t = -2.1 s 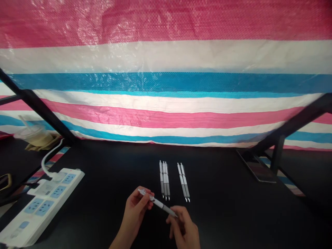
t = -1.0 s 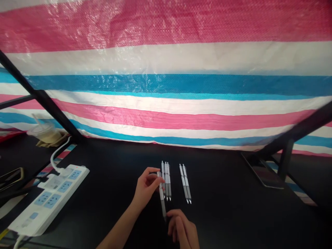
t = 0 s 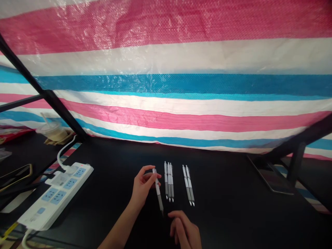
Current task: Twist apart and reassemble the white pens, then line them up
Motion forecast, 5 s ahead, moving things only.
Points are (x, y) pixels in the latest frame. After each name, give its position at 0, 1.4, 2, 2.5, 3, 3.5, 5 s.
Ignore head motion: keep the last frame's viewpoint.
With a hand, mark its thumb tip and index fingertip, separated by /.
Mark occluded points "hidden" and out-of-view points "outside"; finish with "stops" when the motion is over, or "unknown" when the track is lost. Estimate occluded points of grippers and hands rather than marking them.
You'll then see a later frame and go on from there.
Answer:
white pen with grey grip: (158, 192) (165, 180) stops
white pen with grey grip: (187, 185) (187, 185) (184, 187) (169, 215) (163, 215) (164, 217) (164, 212)
left hand: (159, 173)/(155, 167) (164, 176)/(162, 168) (159, 204)/(158, 196) (159, 205)/(159, 194) (153, 204)/(150, 214) (152, 206)/(153, 207) (149, 203)/(151, 206)
right hand: (177, 216)/(167, 218) (182, 207)/(181, 199) (187, 201)/(188, 207) (189, 217)/(189, 235) (177, 221)/(177, 221) (184, 218)/(184, 239) (201, 225)/(199, 223)

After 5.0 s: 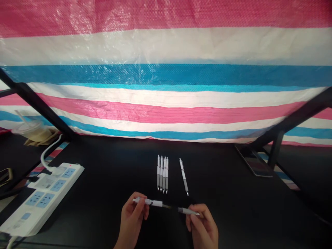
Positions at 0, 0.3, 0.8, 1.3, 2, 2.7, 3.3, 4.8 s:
white pen with grey grip: (159, 203) (158, 203) (159, 210) (159, 210) (158, 209) (155, 187) (153, 183) (153, 180)
left hand: (144, 196)/(146, 200) (143, 196)/(145, 200) (152, 204)/(153, 207) (152, 202)/(154, 206) (151, 202)/(153, 205) (156, 175)/(156, 165) (154, 167)/(150, 159) (152, 165)/(149, 157)
right hand: (194, 211)/(192, 210) (195, 211)/(194, 209) (176, 213)/(173, 220) (177, 215)/(171, 216) (174, 216)/(168, 212) (168, 204)/(161, 213) (170, 202)/(162, 210) (170, 201)/(162, 210)

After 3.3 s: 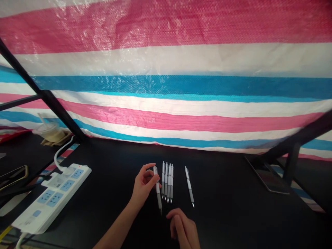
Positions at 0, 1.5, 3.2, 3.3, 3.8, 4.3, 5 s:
white pen with grey grip: (158, 190) (158, 187) (161, 177) stops
white pen with grey grip: (189, 186) (189, 186) (194, 188) (193, 193) (171, 226) (167, 216) (167, 213)
left hand: (159, 174)/(156, 165) (157, 172)/(154, 163) (165, 217)/(167, 213) (164, 216)/(166, 212) (158, 219)/(157, 209) (154, 210)/(154, 210) (152, 208)/(153, 206)
right hand: (175, 212)/(166, 220) (174, 212)/(166, 220) (194, 201)/(195, 214) (197, 205)/(198, 220) (194, 209)/(195, 239) (188, 210)/(185, 233) (187, 214)/(182, 229)

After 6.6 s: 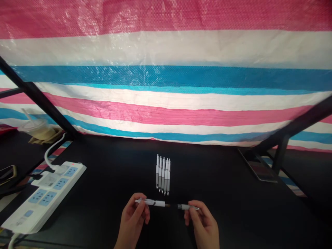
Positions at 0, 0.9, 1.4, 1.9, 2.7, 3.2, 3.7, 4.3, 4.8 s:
white pen with grey grip: (160, 203) (163, 209) (166, 208) (163, 210) (162, 211) (156, 192) (154, 182) (152, 179) (150, 178)
left hand: (144, 199)/(145, 198) (149, 202)/(150, 205) (151, 203)/(153, 204) (150, 201)/(152, 202) (148, 204)/(150, 206) (153, 187)/(152, 182) (154, 174)/(150, 161) (152, 170)/(146, 158) (150, 168)/(144, 156)
right hand: (191, 206)/(188, 204) (178, 214)/(177, 211) (179, 213)/(176, 208) (178, 212)/(174, 220) (179, 215)/(183, 238) (170, 202)/(168, 224) (169, 205)/(166, 222) (169, 202)/(166, 220) (170, 202)/(167, 218)

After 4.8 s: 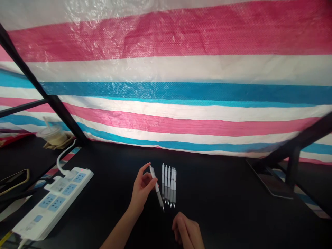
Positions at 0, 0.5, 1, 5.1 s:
white pen with grey grip: (166, 183) (166, 183) (168, 185) (181, 192)
white pen with grey grip: (163, 181) (163, 181) (165, 183) (178, 192)
white pen with grey grip: (157, 187) (160, 181) (162, 183) (173, 195)
white pen with grey grip: (169, 184) (169, 184) (171, 187) (185, 192)
white pen with grey grip: (172, 185) (172, 185) (174, 187) (188, 193)
white pen with grey grip: (174, 187) (174, 187) (177, 188) (190, 193)
left hand: (156, 177)/(151, 164) (160, 173)/(160, 159) (161, 186)/(165, 177) unknown
right hand: (176, 214)/(173, 232) (179, 214)/(174, 231) (173, 212)/(174, 195) (175, 222)/(168, 217)

